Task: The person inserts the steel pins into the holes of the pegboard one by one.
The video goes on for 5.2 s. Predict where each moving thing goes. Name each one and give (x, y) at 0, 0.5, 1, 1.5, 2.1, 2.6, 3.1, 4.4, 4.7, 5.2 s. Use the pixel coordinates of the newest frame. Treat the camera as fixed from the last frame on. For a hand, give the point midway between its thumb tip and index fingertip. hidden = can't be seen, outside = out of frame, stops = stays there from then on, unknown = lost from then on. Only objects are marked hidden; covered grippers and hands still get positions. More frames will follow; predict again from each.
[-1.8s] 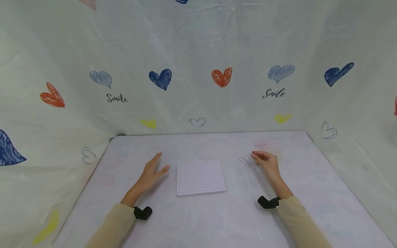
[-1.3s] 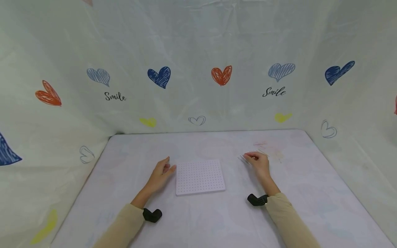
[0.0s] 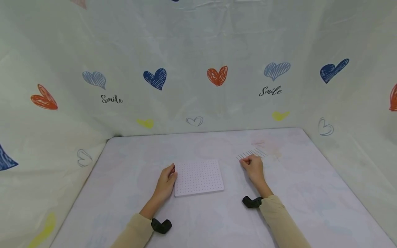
thin steel pin: (239, 160) (240, 159) (239, 156) (232, 153) (206, 162) (193, 167) (185, 170) (183, 172) stops
right hand: (241, 162) (241, 162) (241, 159) (232, 155) (206, 160) (192, 166) (184, 169) (181, 173) (186, 170) (202, 159)

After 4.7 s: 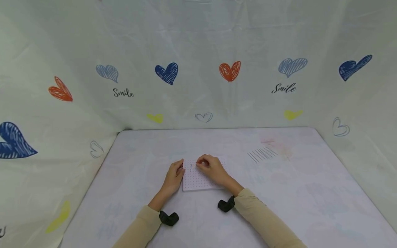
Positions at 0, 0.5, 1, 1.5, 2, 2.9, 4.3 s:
right hand: (194, 166) (211, 156) (231, 149) (246, 149) (251, 154) (251, 158) (256, 153)

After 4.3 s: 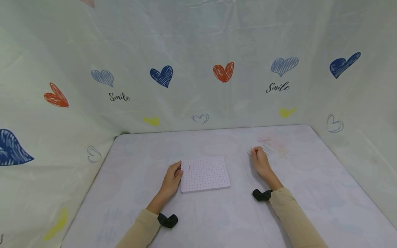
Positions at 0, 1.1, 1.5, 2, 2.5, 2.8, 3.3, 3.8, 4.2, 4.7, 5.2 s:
thin steel pin: (250, 153) (245, 154) (237, 155) (223, 159) (210, 162) (204, 165) (195, 168) (193, 169) stops
right hand: (253, 152) (246, 151) (238, 153) (224, 157) (210, 162) (204, 164) (194, 168) (192, 168) (190, 169) (189, 170) (196, 165)

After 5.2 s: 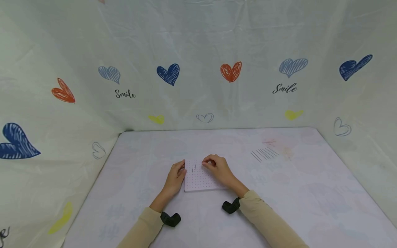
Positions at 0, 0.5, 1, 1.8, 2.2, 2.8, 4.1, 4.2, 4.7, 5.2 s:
right hand: (200, 165) (218, 156) (236, 153) (253, 152) (256, 154) (255, 156) (255, 157) (255, 156) (256, 153) (254, 150)

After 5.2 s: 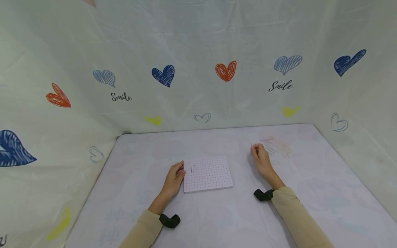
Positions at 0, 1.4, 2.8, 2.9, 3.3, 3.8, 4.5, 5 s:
thin steel pin: (252, 149) (217, 159) (197, 169) stops
right hand: (251, 149) (218, 158) (197, 168) (196, 168) (195, 169) (202, 166) (227, 155) (241, 152)

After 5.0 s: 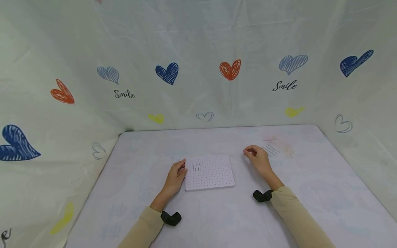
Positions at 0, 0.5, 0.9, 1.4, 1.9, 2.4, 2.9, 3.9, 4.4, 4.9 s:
thin steel pin: (256, 154) (256, 154) (256, 154) (256, 154) (255, 153) (255, 153) (255, 152) (246, 151) (232, 156) (221, 160)
right hand: (243, 152) (253, 151) (256, 152) (257, 154) (256, 155) (256, 154) (256, 153) (246, 148) (233, 154) (221, 158)

